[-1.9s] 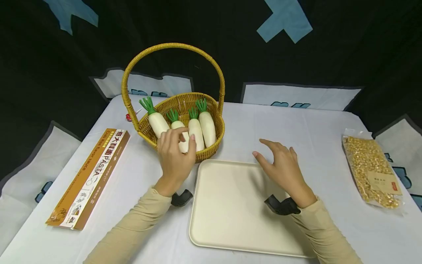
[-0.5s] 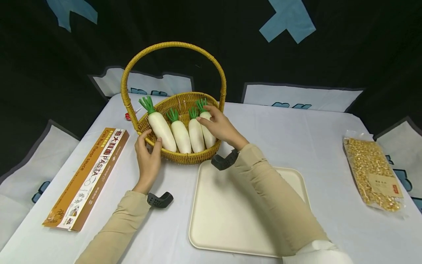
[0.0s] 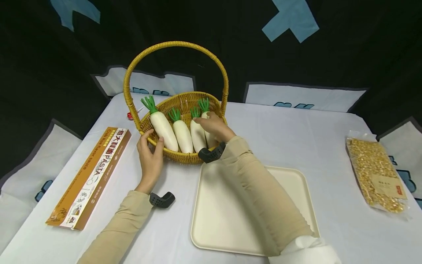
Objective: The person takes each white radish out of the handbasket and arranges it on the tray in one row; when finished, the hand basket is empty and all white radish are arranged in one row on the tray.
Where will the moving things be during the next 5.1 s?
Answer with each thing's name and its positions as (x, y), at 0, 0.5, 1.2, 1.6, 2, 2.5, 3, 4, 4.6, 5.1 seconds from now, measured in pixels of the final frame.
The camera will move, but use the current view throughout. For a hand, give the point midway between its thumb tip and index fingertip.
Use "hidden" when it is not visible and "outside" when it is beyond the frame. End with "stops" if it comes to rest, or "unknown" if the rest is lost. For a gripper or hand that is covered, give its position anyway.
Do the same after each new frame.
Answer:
white radish with green top: (208, 128) (208, 127) (207, 128) (207, 128) (203, 125) (209, 147) (211, 196) (204, 209) stops
right hand: (197, 116) (195, 125) (199, 128) (198, 127) (196, 121) (205, 145) (206, 198) (201, 201) (209, 189) (212, 123)

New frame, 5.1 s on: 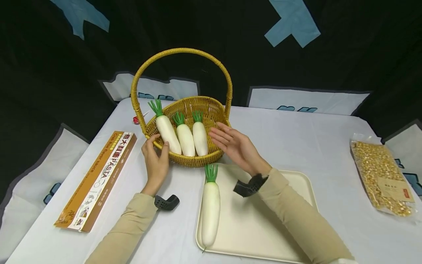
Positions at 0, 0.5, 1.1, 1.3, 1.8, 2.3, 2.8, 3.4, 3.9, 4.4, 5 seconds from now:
white radish with green top: (200, 137) (200, 137) (200, 137) (201, 138) (200, 135) (202, 129) (238, 178) (245, 209) stops
right hand: (216, 126) (199, 112) (191, 129) (192, 131) (193, 124) (198, 118) (231, 169) (236, 198) (236, 197) (237, 204) (230, 158)

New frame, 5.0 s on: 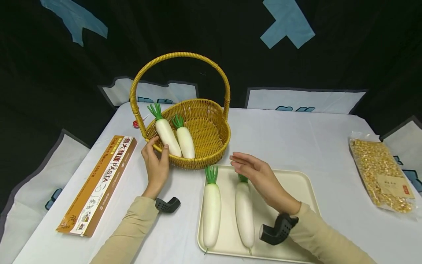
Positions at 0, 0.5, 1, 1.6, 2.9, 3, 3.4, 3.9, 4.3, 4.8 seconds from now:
white radish with green top: (185, 142) (185, 142) (185, 142) (186, 141) (196, 131) (204, 136) (256, 174) (279, 209) (279, 216) (278, 216)
right hand: (229, 158) (194, 119) (181, 120) (179, 134) (192, 125) (200, 129) (247, 168) (266, 201) (265, 206) (263, 205)

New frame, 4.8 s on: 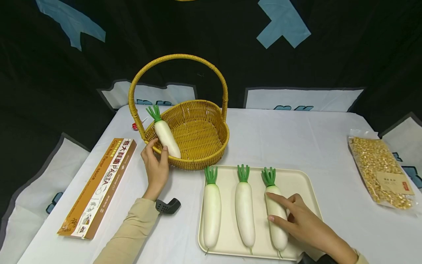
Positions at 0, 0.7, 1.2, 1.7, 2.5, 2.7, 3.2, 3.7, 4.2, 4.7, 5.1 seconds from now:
white radish with green top: (167, 137) (167, 137) (167, 137) (167, 137) (166, 136) (166, 137) (166, 138) (170, 132) (216, 143) (302, 185) (317, 211)
right hand: (262, 204) (271, 188) (244, 151) (182, 122) (166, 135) (166, 138) (164, 137) (169, 130) (219, 141) (297, 180) (309, 205)

